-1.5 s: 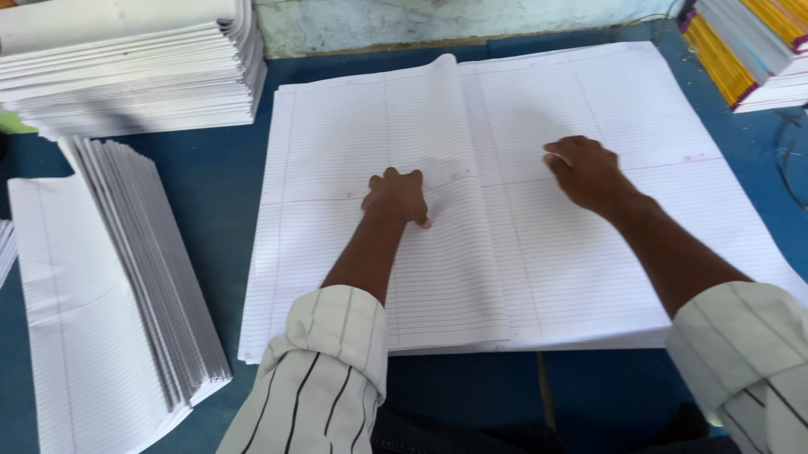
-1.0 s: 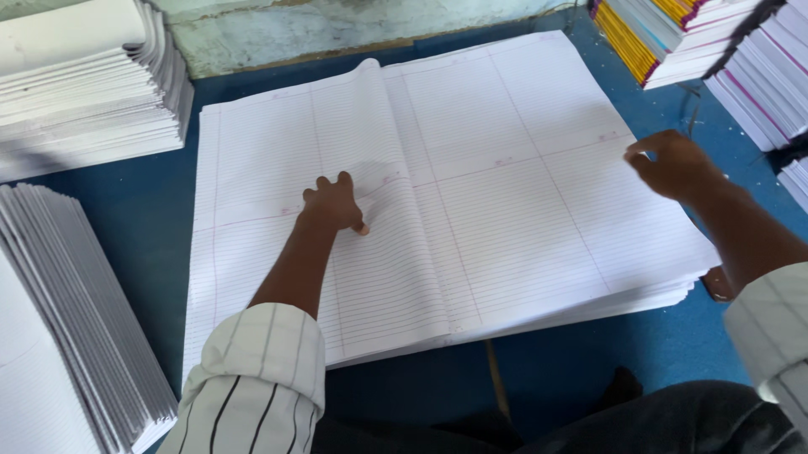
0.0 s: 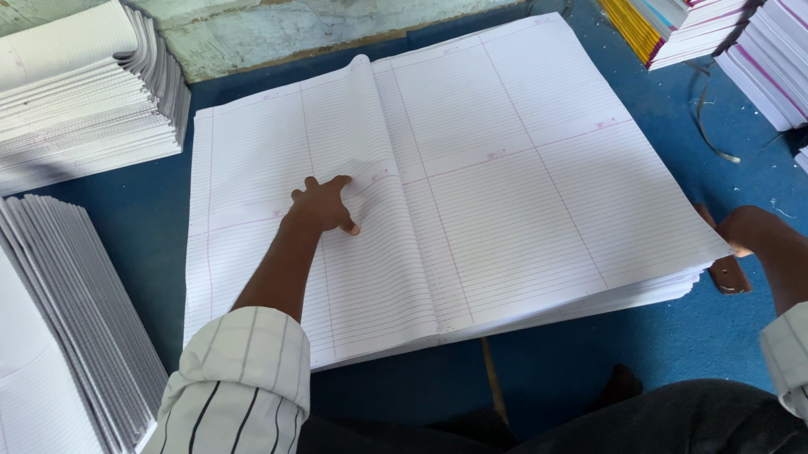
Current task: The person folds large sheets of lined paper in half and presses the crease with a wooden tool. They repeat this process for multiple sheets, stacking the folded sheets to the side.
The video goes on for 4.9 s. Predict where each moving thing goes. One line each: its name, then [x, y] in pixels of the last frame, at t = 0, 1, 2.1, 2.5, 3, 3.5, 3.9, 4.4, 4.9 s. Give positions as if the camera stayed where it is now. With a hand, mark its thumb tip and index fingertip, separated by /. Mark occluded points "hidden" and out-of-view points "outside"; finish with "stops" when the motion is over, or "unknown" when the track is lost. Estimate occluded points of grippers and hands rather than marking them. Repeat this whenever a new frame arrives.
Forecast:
flat brown wooden creasing tool: [722, 256] [493, 150] [409, 185] [399, 153] [386, 113] [379, 83] [375, 66] [377, 76] [384, 119]
right hand: [704, 240]/[734, 237] [494, 152]/[482, 126] [421, 187]/[403, 169] [411, 157]/[397, 138] [396, 118]/[387, 99] [389, 89]/[385, 70] [387, 74]/[385, 53] [389, 84]/[383, 64] [392, 125]/[383, 106]

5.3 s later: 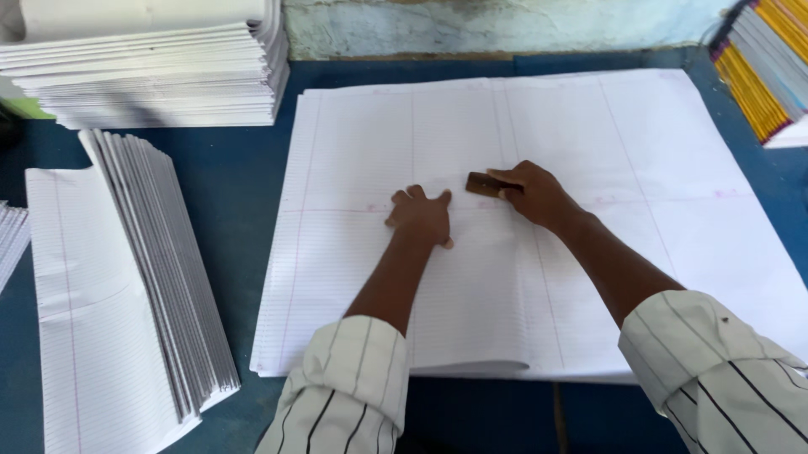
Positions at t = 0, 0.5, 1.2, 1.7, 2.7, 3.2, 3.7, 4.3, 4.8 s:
flat brown wooden creasing tool: [502, 188] [515, 245] [535, 318] [540, 342] [668, 245] [680, 247] stops
folded bunch of lined paper sheets: [401, 211] [401, 212] [400, 207] [399, 207] [398, 205] [397, 205] [399, 200] [418, 201] [488, 205]
left hand: [450, 249]/[447, 194] [450, 242]/[441, 196] [446, 237]/[433, 200] [445, 236]/[433, 198] [444, 237]/[433, 196] [444, 236]/[432, 199] [448, 231]/[431, 209] [411, 210]/[405, 200] [373, 217]/[362, 218]
right hand: [503, 193]/[489, 172] [513, 245]/[492, 226] [533, 313]/[505, 301] [543, 335]/[515, 328] [667, 245]/[664, 230] [571, 227]/[577, 216] [502, 199]/[515, 204] [517, 190]/[525, 207] [588, 192]/[599, 200]

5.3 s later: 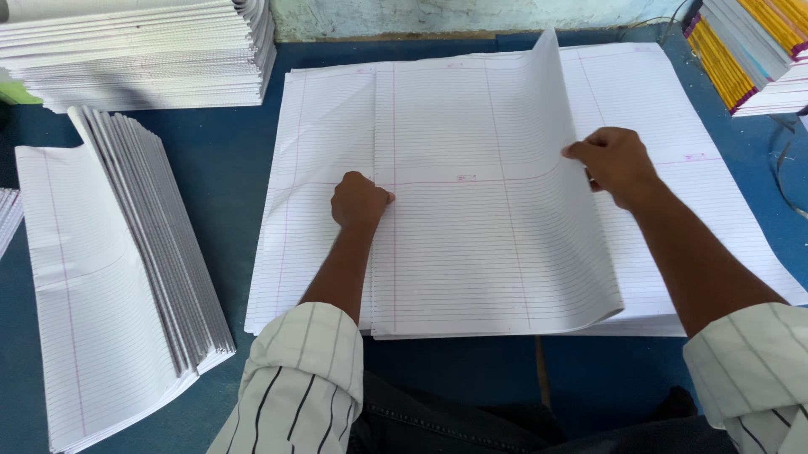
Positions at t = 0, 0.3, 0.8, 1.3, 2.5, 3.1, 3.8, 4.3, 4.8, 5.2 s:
folded bunch of lined paper sheets: [492, 183] [482, 183] [450, 180] [445, 181] [443, 179] [435, 180] stops
left hand: [391, 197]/[370, 194] [389, 197]/[372, 188] [389, 197]/[399, 192] [414, 180]/[404, 195] [396, 189]/[374, 188] [391, 191]/[373, 190] [382, 191]/[376, 189] stops
right hand: [565, 151]/[576, 159] [522, 154]/[537, 160] [448, 176]/[459, 187] [411, 188]/[420, 202] [453, 170]/[475, 139] [453, 172]/[468, 140] [443, 178]/[460, 144] [441, 181]/[457, 147] [442, 185]/[457, 150] [441, 186]/[454, 154]

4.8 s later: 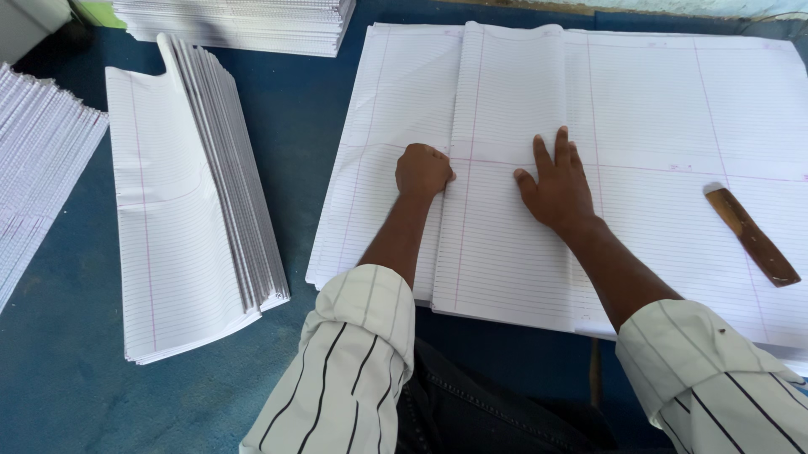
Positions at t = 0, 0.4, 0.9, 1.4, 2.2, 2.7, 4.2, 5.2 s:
flat brown wooden creasing tool: [751, 235] [751, 235] [751, 235] [751, 235] [761, 241] [700, 186] [602, 170] [577, 54]
left hand: [450, 169]/[447, 171] [446, 167]/[441, 167] [460, 168]/[456, 163] [499, 200]/[472, 167] [496, 200]/[467, 168] [496, 198]/[464, 162] [496, 203]/[500, 145] [498, 206]/[501, 147]
right hand: [519, 173]/[541, 139] [518, 174]/[536, 142] [521, 173]/[540, 141] [617, 162]/[614, 149] [718, 244]/[743, 237] [656, 193]/[666, 185] [565, 203]/[549, 179] [561, 114]/[554, 88]

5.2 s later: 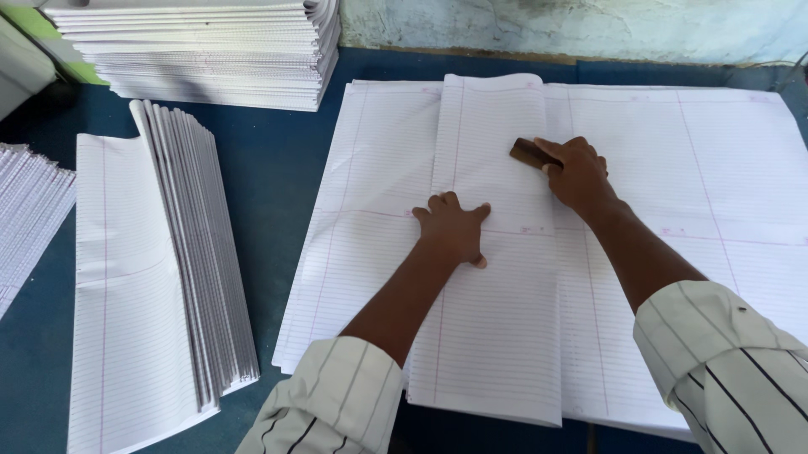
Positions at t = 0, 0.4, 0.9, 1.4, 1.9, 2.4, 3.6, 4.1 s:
flat brown wooden creasing tool: [547, 160] [544, 129] [547, 103] [544, 101] [539, 137] [541, 179] [554, 324] [564, 405]
left hand: [484, 268]/[485, 205] [483, 270]/[482, 206] [482, 270]/[482, 206] [477, 271]/[478, 207] [474, 270]/[476, 208] [472, 269]/[475, 206] [478, 256]/[461, 220] [477, 257]/[459, 216]
right hand: [546, 169]/[537, 142] [543, 139]/[540, 112] [547, 112]/[549, 87] [544, 112]/[546, 87] [536, 146]/[535, 121] [536, 188]/[534, 160] [555, 323]/[525, 293] [568, 398]/[532, 384]

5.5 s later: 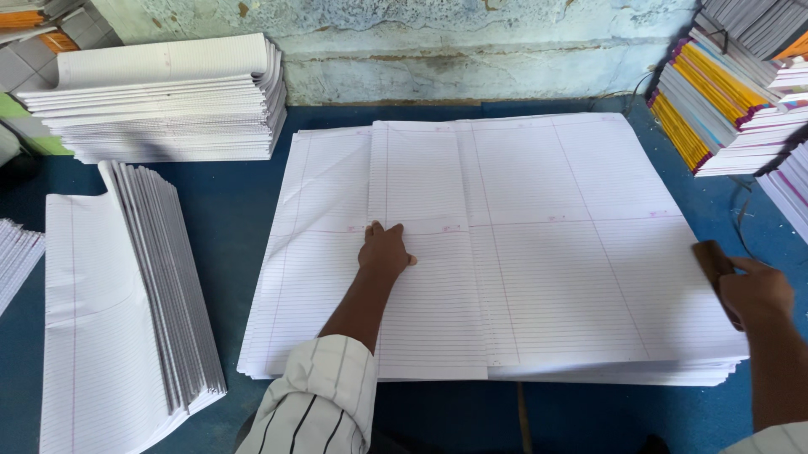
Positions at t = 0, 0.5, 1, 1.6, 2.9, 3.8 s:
flat brown wooden creasing tool: [723, 280] [749, 293] [752, 322] [751, 339] stops
left hand: [415, 262]/[396, 225] [413, 260]/[395, 223] [414, 261]/[397, 224] [416, 259]/[396, 223] [386, 279]/[372, 280] [401, 279]/[393, 275]
right hand: [729, 282]/[732, 262] [733, 283]/[738, 272] [731, 282]/[739, 276] [717, 244]/[730, 238] [460, 288]/[470, 282] [460, 288]/[471, 271]

